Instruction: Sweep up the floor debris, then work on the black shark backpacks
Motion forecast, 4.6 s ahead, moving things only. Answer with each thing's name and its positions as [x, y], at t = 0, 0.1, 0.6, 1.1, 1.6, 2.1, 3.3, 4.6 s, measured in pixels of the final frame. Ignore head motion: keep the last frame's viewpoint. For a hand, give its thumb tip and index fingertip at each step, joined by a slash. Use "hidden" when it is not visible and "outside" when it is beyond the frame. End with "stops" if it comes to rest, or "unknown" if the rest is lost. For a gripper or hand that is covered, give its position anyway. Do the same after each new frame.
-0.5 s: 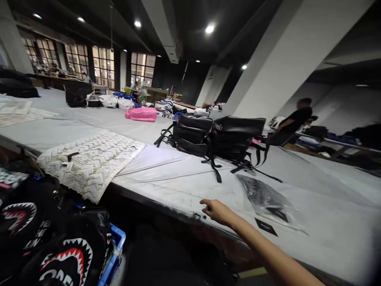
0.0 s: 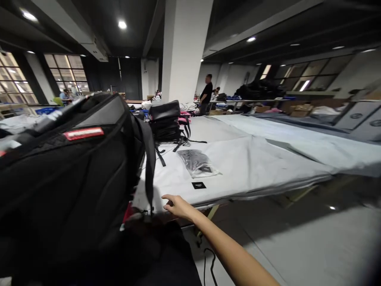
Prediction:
black shark backpack: [67, 285] [83, 268] [138, 209] [136, 209] [129, 199] [132, 206] [145, 209] [143, 213]
green corded pen tool: [170, 203] [180, 203] hidden hidden hidden hidden hidden hidden
right hand: [166, 207]/[161, 199] [175, 205]/[168, 196] [176, 199]/[171, 193] [170, 253]/[166, 244] [176, 175]/[173, 172] [158, 162]/[158, 158] [161, 195]/[163, 192] unknown

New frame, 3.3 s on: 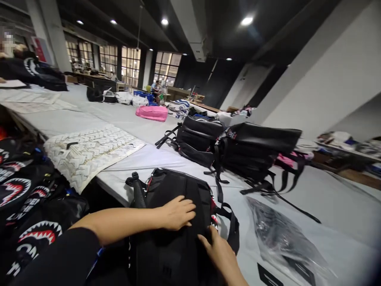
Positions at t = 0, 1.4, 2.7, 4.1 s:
black shark backpack: [176, 230] [174, 235] [172, 210] [173, 223]
green corded pen tool: hidden hidden [223, 250] [214, 234]
left hand: [189, 228]/[190, 217] [204, 213]/[198, 202] [197, 237]/[194, 233] [199, 239]/[198, 230]

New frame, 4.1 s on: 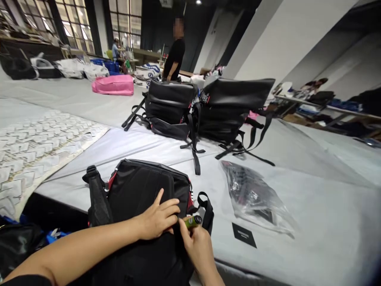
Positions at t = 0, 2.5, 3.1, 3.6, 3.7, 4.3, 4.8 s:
black shark backpack: [146, 222] [133, 209] [153, 257] [132, 234] [133, 234] [143, 229] [147, 241]
green corded pen tool: [192, 222] hidden hidden [206, 255] [196, 237] [163, 226] [162, 231]
left hand: [177, 231]/[175, 221] [168, 239]/[177, 226] [154, 236]/[152, 227] [149, 223]/[149, 229] [151, 215]/[151, 218] [148, 186]/[154, 173] [151, 199]/[166, 167]

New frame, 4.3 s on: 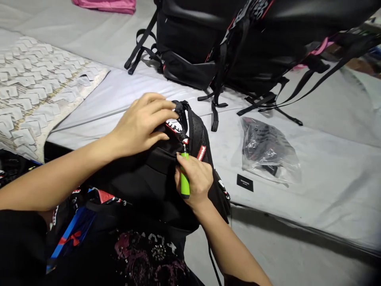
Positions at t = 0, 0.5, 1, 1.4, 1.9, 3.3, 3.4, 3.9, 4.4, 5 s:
black shark backpack: [164, 175] [164, 183] [163, 177] [163, 178] [163, 179] [160, 175] [160, 176] [159, 182] [165, 186] [165, 186]
green corded pen tool: [185, 173] [182, 177] [186, 167] [179, 159] [174, 156] [172, 161] [173, 161] [158, 164] [157, 161] [149, 156]
left hand: [168, 136]/[175, 121] [166, 150]/[187, 116] [162, 148]/[183, 118] [162, 146]/[179, 121] [160, 143]/[169, 116] [160, 143]/[169, 116] [159, 143]/[169, 117] [137, 151]/[159, 118] [134, 144]/[155, 119] [133, 143]/[152, 119]
right hand: [178, 164]/[175, 154] [169, 171]/[172, 162] [176, 164]/[176, 156] [173, 159]/[171, 154] [171, 158]/[163, 153] [170, 162]/[164, 157] [170, 162]/[165, 158] [156, 165]/[152, 156] [154, 162]/[149, 155] [147, 157]/[142, 150]

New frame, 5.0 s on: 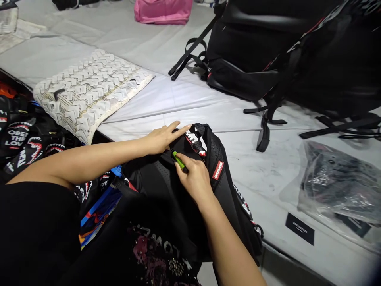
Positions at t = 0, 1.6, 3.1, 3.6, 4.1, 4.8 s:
black shark backpack: [190, 197] [183, 182] [179, 154] [180, 187] [178, 183] [186, 188]
green corded pen tool: [180, 162] [178, 157] hidden [185, 160] [221, 173] [296, 200]
small black label card: [300, 229] [300, 229] [300, 229] [300, 229] [307, 228] [264, 178]
left hand: [166, 145]/[191, 126] [168, 141]/[192, 125] [176, 141]/[193, 125] [170, 143]/[189, 125] [177, 141]/[197, 124] [177, 142]/[190, 124]

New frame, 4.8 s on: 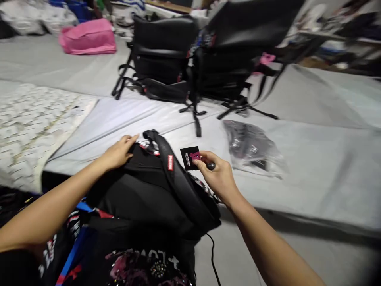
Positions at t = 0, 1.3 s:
black shark backpack: [152, 191] [144, 197]
left hand: [130, 155]/[137, 136] [120, 166]/[117, 151]
right hand: [193, 159]/[190, 156] [121, 158]/[120, 159]

